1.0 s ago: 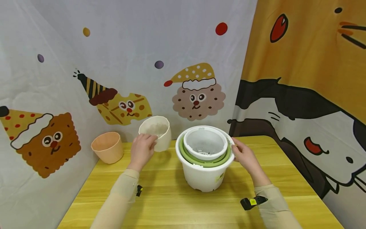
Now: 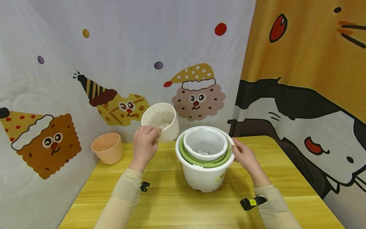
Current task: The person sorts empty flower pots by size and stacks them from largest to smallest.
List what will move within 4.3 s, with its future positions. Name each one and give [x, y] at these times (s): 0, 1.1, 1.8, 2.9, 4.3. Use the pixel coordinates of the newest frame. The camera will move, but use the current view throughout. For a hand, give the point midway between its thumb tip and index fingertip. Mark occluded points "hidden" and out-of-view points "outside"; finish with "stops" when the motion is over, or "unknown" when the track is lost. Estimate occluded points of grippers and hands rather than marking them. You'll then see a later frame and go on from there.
small cream flower pot: [161, 122] [173, 112] [187, 114] [203, 129] [206, 138]
left hand: [159, 132] [168, 125] [180, 127] [194, 138] [200, 147]

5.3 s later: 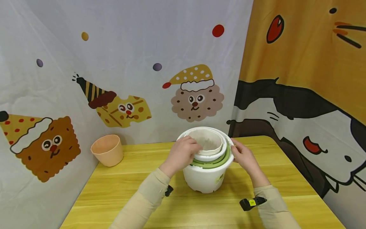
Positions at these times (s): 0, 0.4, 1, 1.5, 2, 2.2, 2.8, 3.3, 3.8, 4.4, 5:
left hand: [199, 150] [199, 151] [200, 151] [200, 151] [199, 149] [198, 149] [188, 151] [183, 152] [175, 157] [170, 160] [161, 160]

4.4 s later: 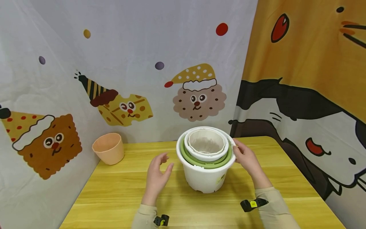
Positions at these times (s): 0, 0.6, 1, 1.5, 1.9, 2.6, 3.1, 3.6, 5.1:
left hand: [171, 160] [163, 159] [155, 157] [146, 152] [140, 151] [128, 148] [120, 146] [119, 146] [119, 155]

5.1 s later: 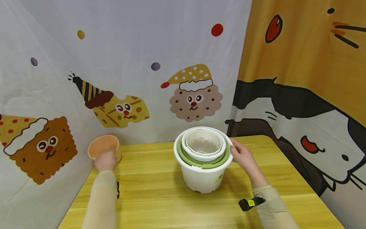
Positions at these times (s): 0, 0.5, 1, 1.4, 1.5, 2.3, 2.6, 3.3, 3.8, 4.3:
small peach flower pot: [105, 149] [105, 151] [106, 151] [108, 152] [108, 152] [110, 155] [113, 156] [126, 150] [134, 144] [140, 139]
left hand: [115, 157] [114, 157] [114, 158] [115, 158] [115, 159] [115, 162] [116, 162] [129, 155] [136, 150] [141, 147]

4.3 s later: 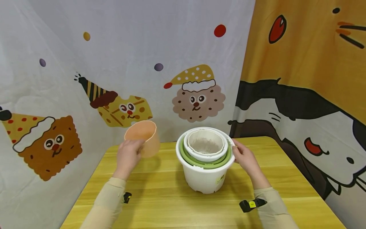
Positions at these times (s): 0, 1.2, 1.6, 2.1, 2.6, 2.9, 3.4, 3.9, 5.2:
small peach flower pot: [142, 139] [155, 124] [159, 120] [165, 116] [175, 114] [180, 115] [191, 118] [199, 122] [207, 130]
left hand: [144, 146] [152, 133] [155, 130] [162, 127] [172, 125] [175, 126] [186, 128] [194, 131] [203, 138]

